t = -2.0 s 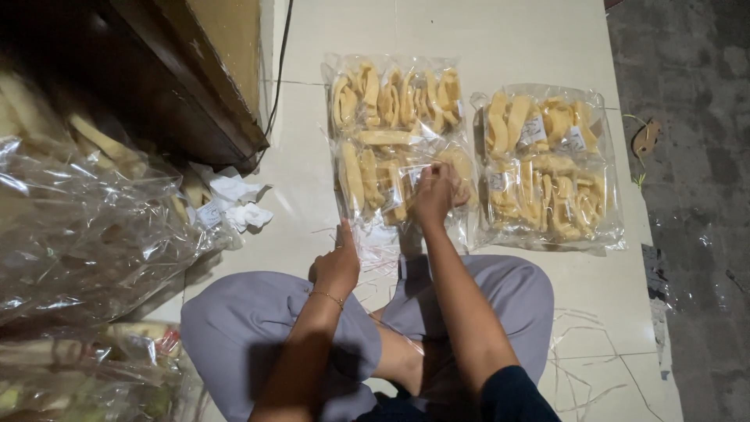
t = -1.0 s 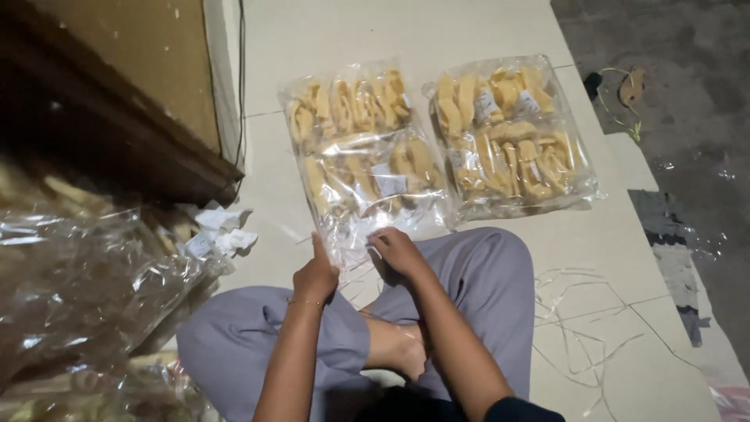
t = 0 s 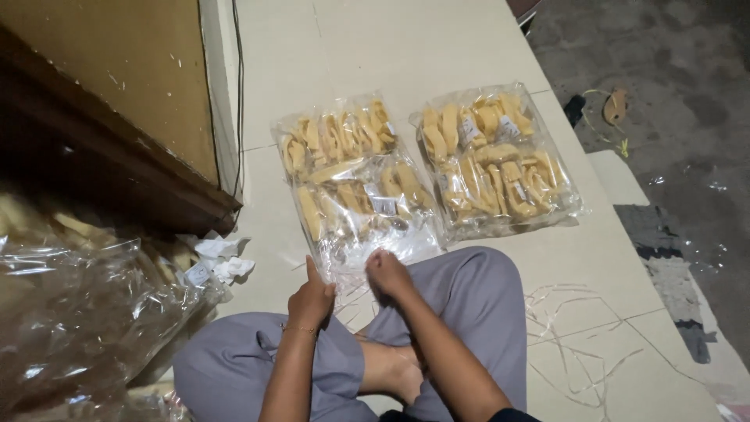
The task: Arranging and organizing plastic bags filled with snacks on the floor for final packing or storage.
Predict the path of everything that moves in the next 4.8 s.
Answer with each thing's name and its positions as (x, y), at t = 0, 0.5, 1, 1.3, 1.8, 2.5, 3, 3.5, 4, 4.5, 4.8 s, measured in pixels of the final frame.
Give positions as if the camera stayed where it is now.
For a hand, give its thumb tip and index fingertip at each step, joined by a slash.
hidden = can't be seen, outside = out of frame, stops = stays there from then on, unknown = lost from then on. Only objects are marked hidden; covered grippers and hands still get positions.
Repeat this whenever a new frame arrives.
thin peel-off plastic strip: hidden hidden hidden hidden hidden hidden hidden (337, 282) (342, 275) (356, 273) (364, 268)
right hand: (371, 265)/(368, 269) (334, 294)/(335, 288) (334, 292)/(332, 281) (333, 294)/(333, 285) (335, 293)/(336, 287) (336, 290)/(339, 289) (337, 289)/(340, 286) (343, 283)/(343, 282) (350, 276)/(351, 277) (383, 259)/(379, 261) (393, 261)/(391, 259)

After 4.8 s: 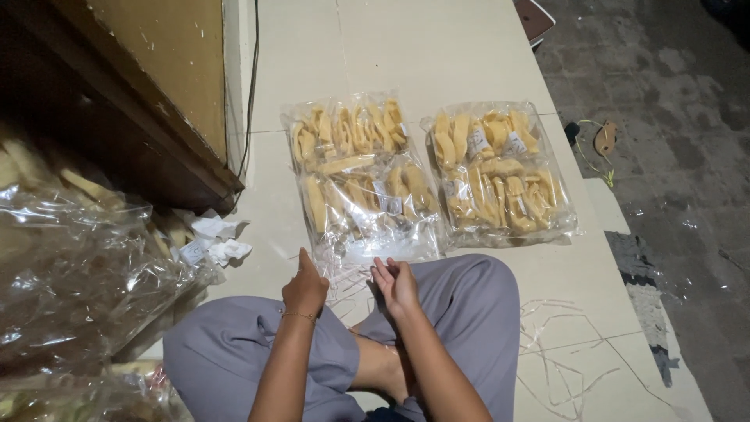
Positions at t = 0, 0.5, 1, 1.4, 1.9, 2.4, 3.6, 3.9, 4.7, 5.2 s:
thin peel-off plastic strip: (364, 268) (391, 264) (427, 258) (467, 253) (501, 253) (517, 254) (545, 264) (555, 267) (570, 276) (591, 307)
right hand: (394, 263)/(392, 261) (418, 259)/(418, 258) (462, 253)/(461, 252) (518, 254)/(514, 256) (569, 260)/(565, 262) (591, 265)/(585, 270) (656, 303)/(647, 295) (671, 309)/(660, 304) (685, 321)/(674, 309) (665, 315)/(657, 306)

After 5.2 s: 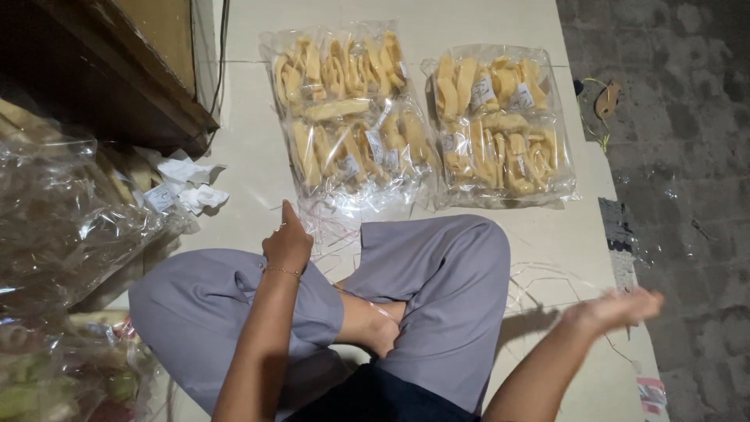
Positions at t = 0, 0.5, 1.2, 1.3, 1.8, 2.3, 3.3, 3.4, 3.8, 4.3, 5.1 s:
clear plastic bag of yellow snack packets: (349, 121) (350, 125) (351, 126) (352, 122) (351, 129) (354, 129) (381, 123) (378, 150) (362, 195) (371, 198) (377, 207)
left hand: (303, 238)/(283, 203) (304, 238)/(283, 207) (302, 236)/(283, 208) (303, 236)/(284, 208) (304, 237)/(286, 216) (304, 236)/(289, 213) outside (177, 31)/outside (152, 127)/(127, 66) (212, 150)/(197, 107) (197, 145)/(190, 118)
right hand: (645, 295)/(637, 285) (483, 334)/(475, 345) (431, 203)/(456, 186) (431, 197)/(453, 183) (439, 191)/(450, 178) (451, 186)/(455, 187) (563, 76)/(576, 62) (560, 107)/(573, 95) (546, 175)/(560, 163) (559, 181)/(570, 170) (557, 186)/(548, 144)

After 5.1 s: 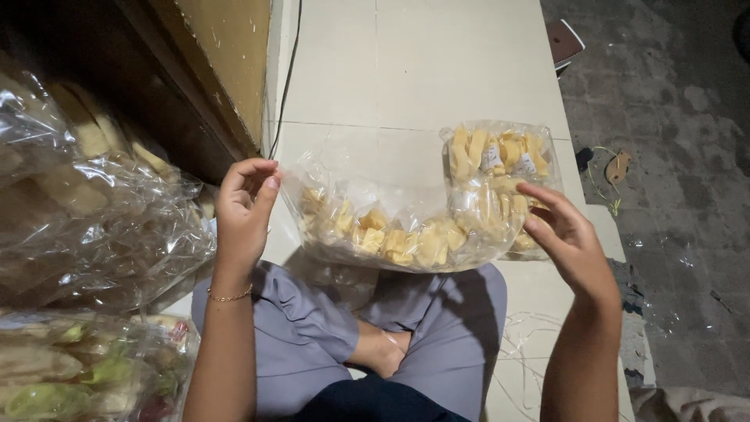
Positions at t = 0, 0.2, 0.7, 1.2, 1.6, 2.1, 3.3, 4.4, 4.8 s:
clear plastic bag of yellow snack packets: (393, 230) (391, 230) (391, 231) (389, 229) (384, 232) (378, 230) (370, 229) (377, 231) (382, 237)
left hand: (275, 182)/(273, 165) (276, 180)/(275, 166) (275, 181)/(273, 166) (270, 186)/(273, 170) (272, 184)/(273, 170) (269, 185)/(268, 169) (266, 186)/(265, 172) (268, 190)/(273, 185) (264, 192)/(269, 187)
right hand: (528, 220)/(523, 189) (524, 209)/(520, 201) (529, 211)/(527, 207) (536, 198)/(529, 185) (361, 208)/(346, 206) (355, 213)/(337, 218) (345, 228)/(334, 236) (408, 241)/(406, 248) (443, 225)/(430, 220)

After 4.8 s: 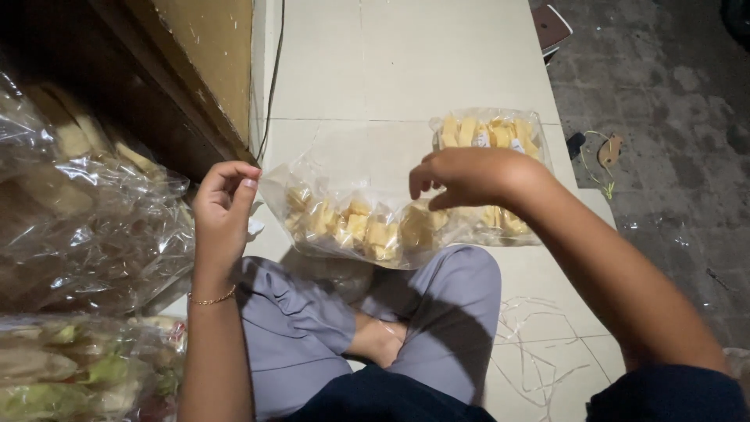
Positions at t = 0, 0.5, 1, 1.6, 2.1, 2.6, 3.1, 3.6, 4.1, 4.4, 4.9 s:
clear plastic bag of yellow snack packets: (375, 223) (375, 223) (379, 231) (377, 230) (380, 231) (379, 233) (375, 225) (362, 185) (365, 117) (363, 148) (356, 179)
left hand: (255, 181)/(259, 176) (260, 183)/(264, 177) (261, 178)/(264, 172) (262, 185)/(263, 176) (259, 183)/(262, 180) (267, 183)/(265, 186) (259, 190)/(244, 194) (256, 109)/(245, 115) (243, 84)/(242, 95) (242, 128)/(244, 138) (232, 159)/(231, 163)
right hand: (436, 208)/(423, 204) (434, 186)/(425, 187) (467, 209)/(464, 220) (565, 244)/(549, 208) (495, 226)/(494, 228) (506, 233)/(511, 231) (532, 236)/(543, 239) (521, 141)/(535, 148) (512, 103)/(507, 113) (496, 141)/(493, 147) (496, 173)/(495, 176)

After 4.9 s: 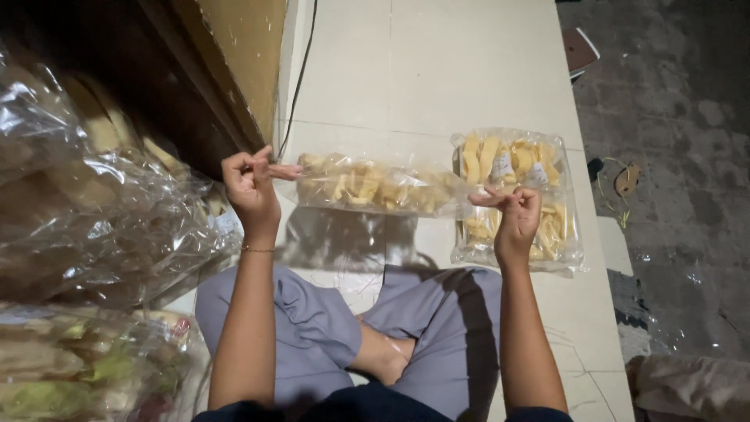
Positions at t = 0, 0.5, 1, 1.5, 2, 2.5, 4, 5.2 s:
clear plastic bag of yellow snack packets: (377, 188) (362, 190) (367, 176) (370, 172) (372, 174) (371, 173) (372, 179) (374, 179)
left hand: (257, 157)/(255, 160) (262, 175)/(255, 179) (284, 185)/(278, 189) (295, 201)/(291, 205) (302, 217)/(294, 206) (375, 260)/(381, 222) (354, 256)/(303, 217) (362, 202)/(342, 174)
right hand: (517, 194)/(515, 197) (499, 210)/(500, 213) (470, 213)/(468, 217) (460, 229)/(458, 231) (454, 229)/(460, 227) (380, 262)/(396, 226) (434, 226)/(449, 222) (390, 204)/(407, 182)

